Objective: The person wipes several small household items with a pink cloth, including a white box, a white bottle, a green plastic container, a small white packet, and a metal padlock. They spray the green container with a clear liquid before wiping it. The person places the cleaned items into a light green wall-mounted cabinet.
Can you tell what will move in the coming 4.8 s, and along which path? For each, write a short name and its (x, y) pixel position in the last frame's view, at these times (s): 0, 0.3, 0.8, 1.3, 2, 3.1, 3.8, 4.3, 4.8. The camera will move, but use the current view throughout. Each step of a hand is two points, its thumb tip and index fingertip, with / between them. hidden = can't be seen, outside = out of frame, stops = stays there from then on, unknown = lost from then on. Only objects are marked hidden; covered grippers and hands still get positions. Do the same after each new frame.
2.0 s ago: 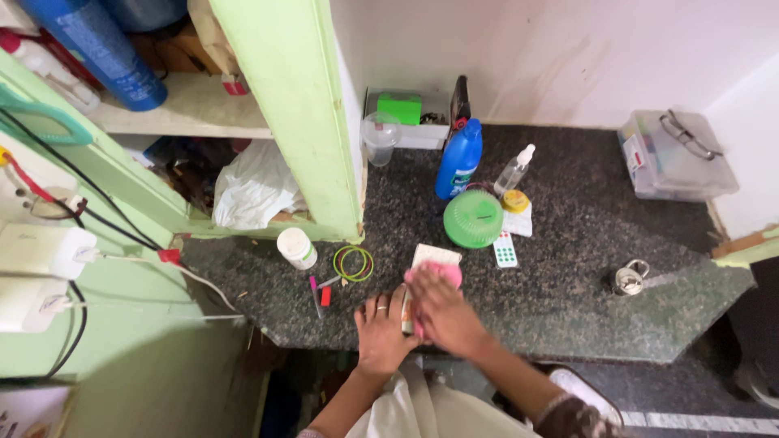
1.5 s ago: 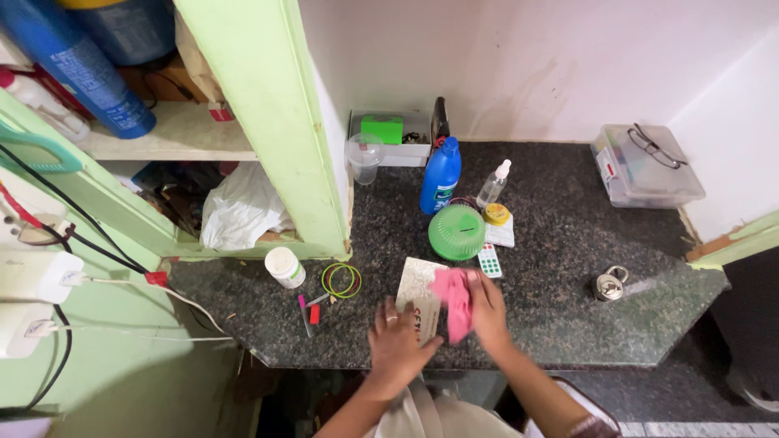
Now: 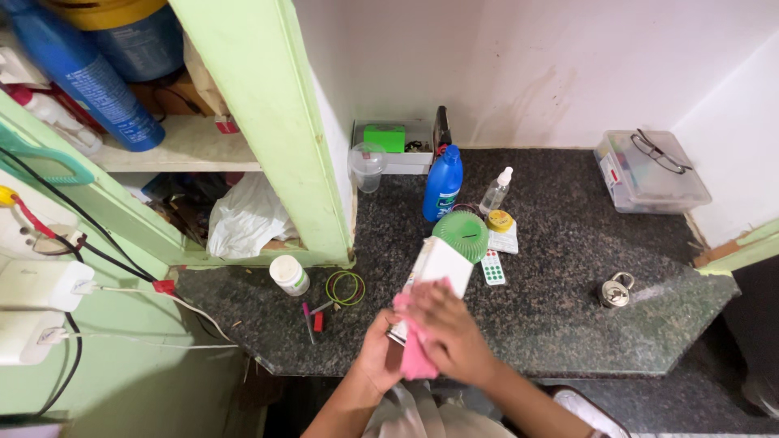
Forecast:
pink cloth: (416, 341) (463, 263) (482, 245) (474, 283) (512, 280) (486, 288) (506, 279) (432, 316) (492, 286)
white printed box: (432, 286) (440, 312) (442, 281) (456, 279) (471, 283) (465, 302) (473, 308) (430, 257) (453, 277)
left hand: (398, 315)/(423, 306) (403, 325)/(448, 311) (421, 296)/(429, 280) (449, 308)/(447, 285) (456, 323)/(461, 276) (456, 329)/(444, 310) (467, 306)/(473, 294) (400, 237)/(422, 236) (434, 259)/(459, 257)
right hand: (425, 328)/(402, 302) (457, 253)/(448, 239) (490, 242)/(492, 210) (472, 279)/(456, 252) (514, 249)/(512, 213) (484, 295)/(462, 275) (497, 228)/(488, 222) (428, 322)/(419, 265) (480, 309)/(476, 284)

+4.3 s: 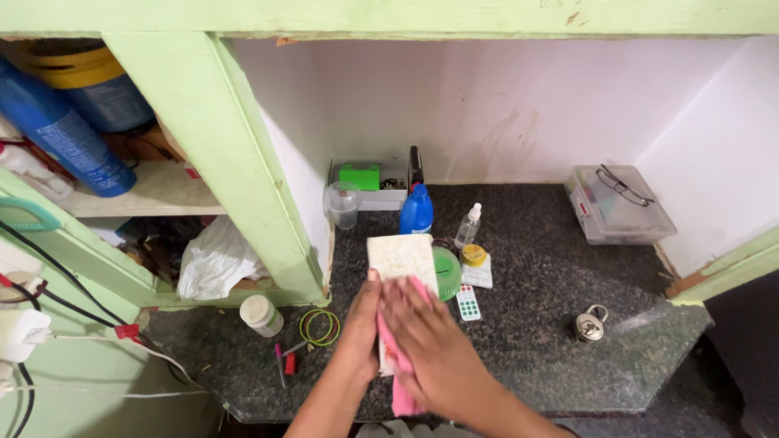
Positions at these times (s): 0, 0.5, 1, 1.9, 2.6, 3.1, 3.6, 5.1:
pink cloth: (399, 353) (456, 322) (505, 303) (459, 363) (338, 325) (72, 251) outside outside
white printed box: (403, 292) (427, 312) (465, 347) (397, 297) (246, 255) outside outside outside
left hand: (371, 273)/(396, 271) (407, 294)/(433, 291) (445, 315)/(469, 330) (372, 278)/(383, 283) (188, 222)/(209, 206) outside outside outside
right hand: (396, 359)/(386, 301) (444, 346)/(440, 320) (499, 274)/(472, 257) (444, 358)/(437, 316) (311, 315)/(307, 281) (106, 163)/(14, 127) outside outside

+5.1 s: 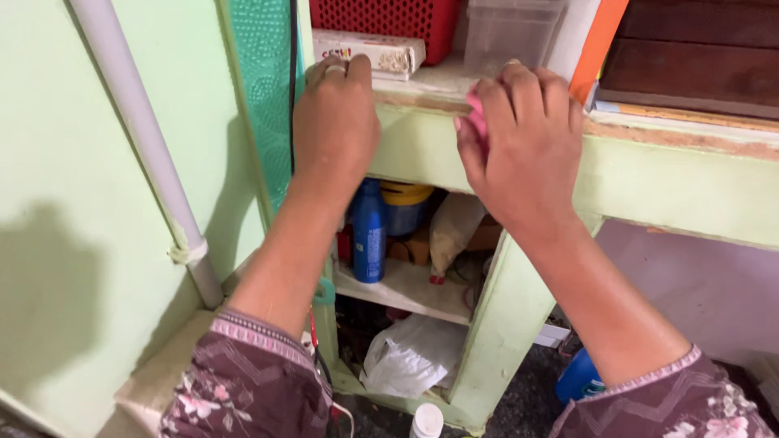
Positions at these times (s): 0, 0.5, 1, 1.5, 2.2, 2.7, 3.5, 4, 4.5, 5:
pink cloth: (477, 116) (534, 294) (574, 417) outside outside outside outside outside outside outside
small white bottle: (426, 422) (426, 422) (426, 422) (426, 422) outside outside outside outside outside outside
left hand: (354, 98)/(356, 77) (409, 236)/(402, 233) outside/(487, 412) outside outside/(435, 418) outside outside outside/(458, 437) outside/(448, 419) outside/(445, 411)
right hand: (463, 125)/(483, 95) (553, 338)/(538, 310) (587, 433)/(579, 401) outside outside outside outside outside/(496, 415) outside outside

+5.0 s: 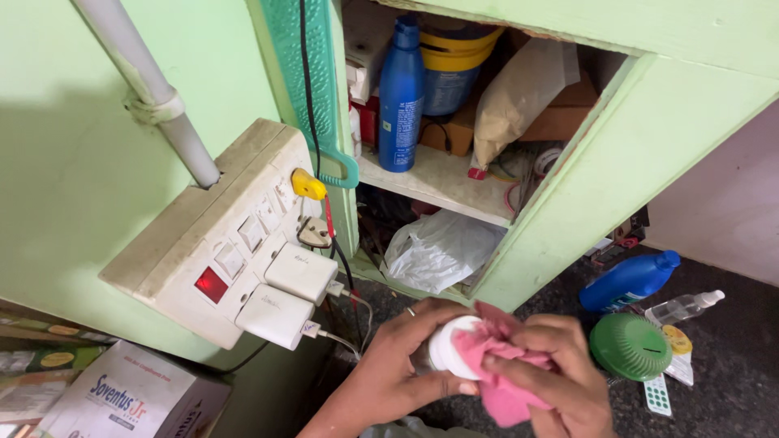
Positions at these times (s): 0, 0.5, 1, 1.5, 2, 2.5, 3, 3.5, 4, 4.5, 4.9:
pink cloth: (505, 371) (486, 382) (496, 359) (495, 377) (436, 373) (462, 365) (475, 399) (433, 364) (466, 381) (477, 412) (484, 350)
small white bottle: (453, 348) (450, 336) (457, 343) (462, 371) (428, 306) (446, 315) (442, 364) (405, 301) (437, 352) (465, 364) (464, 374)
left hand: (476, 395)/(472, 316) (449, 365)/(458, 299) (478, 384)/(466, 303) (485, 410)/(479, 337) (417, 312)/(436, 291) (453, 308)/(452, 280) (434, 327)/(458, 303) (405, 298)/(425, 279) (419, 342)/(451, 301) (507, 381)/(471, 326) (510, 388)/(478, 330)
right hand: (496, 378)/(486, 358) (476, 392)/(468, 375) (485, 365)/(487, 312) (483, 395)/(486, 327) (429, 398)/(445, 335) (435, 376)/(490, 288) (467, 390)/(429, 340) (396, 419)/(424, 286) (440, 402)/(428, 296) (494, 307)/(452, 305) (480, 325)/(454, 297)

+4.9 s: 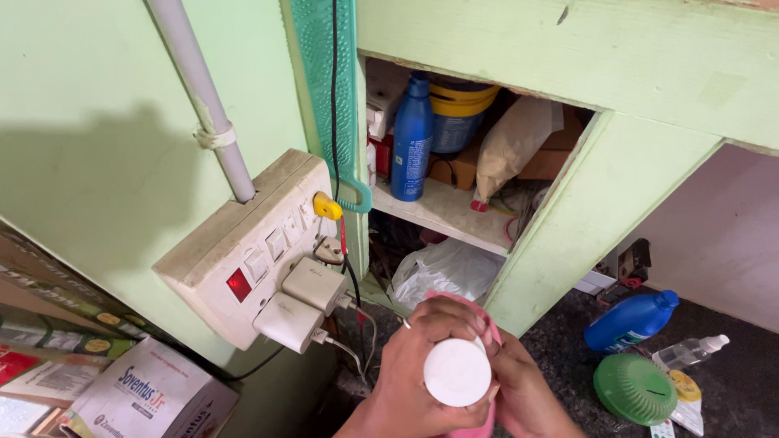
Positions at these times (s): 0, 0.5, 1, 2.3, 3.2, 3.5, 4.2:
pink cloth: (482, 365) (455, 353) (487, 352) (463, 357) (517, 379) (527, 405) (531, 401)
small white bottle: (456, 371) (423, 302) (465, 297) hidden hidden hidden hidden
left hand: (498, 389)/(469, 332) (427, 292)/(422, 262) (480, 309)/(466, 249) outside (459, 362)/(454, 354) (448, 417)/(428, 394) (473, 413)/(462, 387)
right hand: (479, 340)/(457, 314) (432, 371)/(461, 292) (495, 318)/(503, 280) (469, 345)/(477, 306) (524, 373)/(519, 355) (523, 390)/(528, 379) (539, 416)/(542, 386)

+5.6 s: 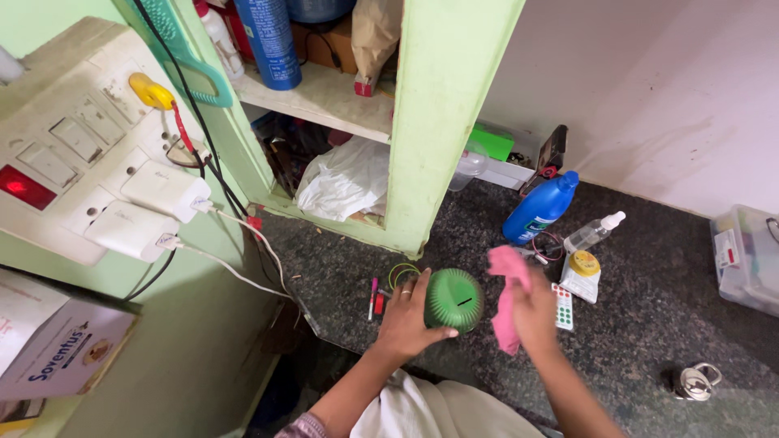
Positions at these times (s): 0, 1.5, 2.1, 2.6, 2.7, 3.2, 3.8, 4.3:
pink cloth: (508, 292) (473, 316) (452, 300) (457, 325) (453, 327) (464, 322) (466, 327) (485, 333)
round green plastic container: (453, 301) (453, 295) (437, 302) (449, 299) (449, 298) (439, 295) (449, 295) (454, 320)
left hand: (453, 337)/(424, 270) (448, 327)/(440, 270) (446, 330)/(433, 272) (448, 333)/(436, 271) (444, 331)/(436, 271) (442, 327)/(435, 270) (458, 312)/(416, 279) (465, 320)/(436, 276)
right hand: (511, 283)/(510, 262) (473, 351)/(460, 314) (447, 299)/(446, 268) (463, 319)/(474, 291) (449, 325)/(452, 294) (453, 267)/(453, 267) (473, 313)/(484, 287) (465, 300)/(451, 279)

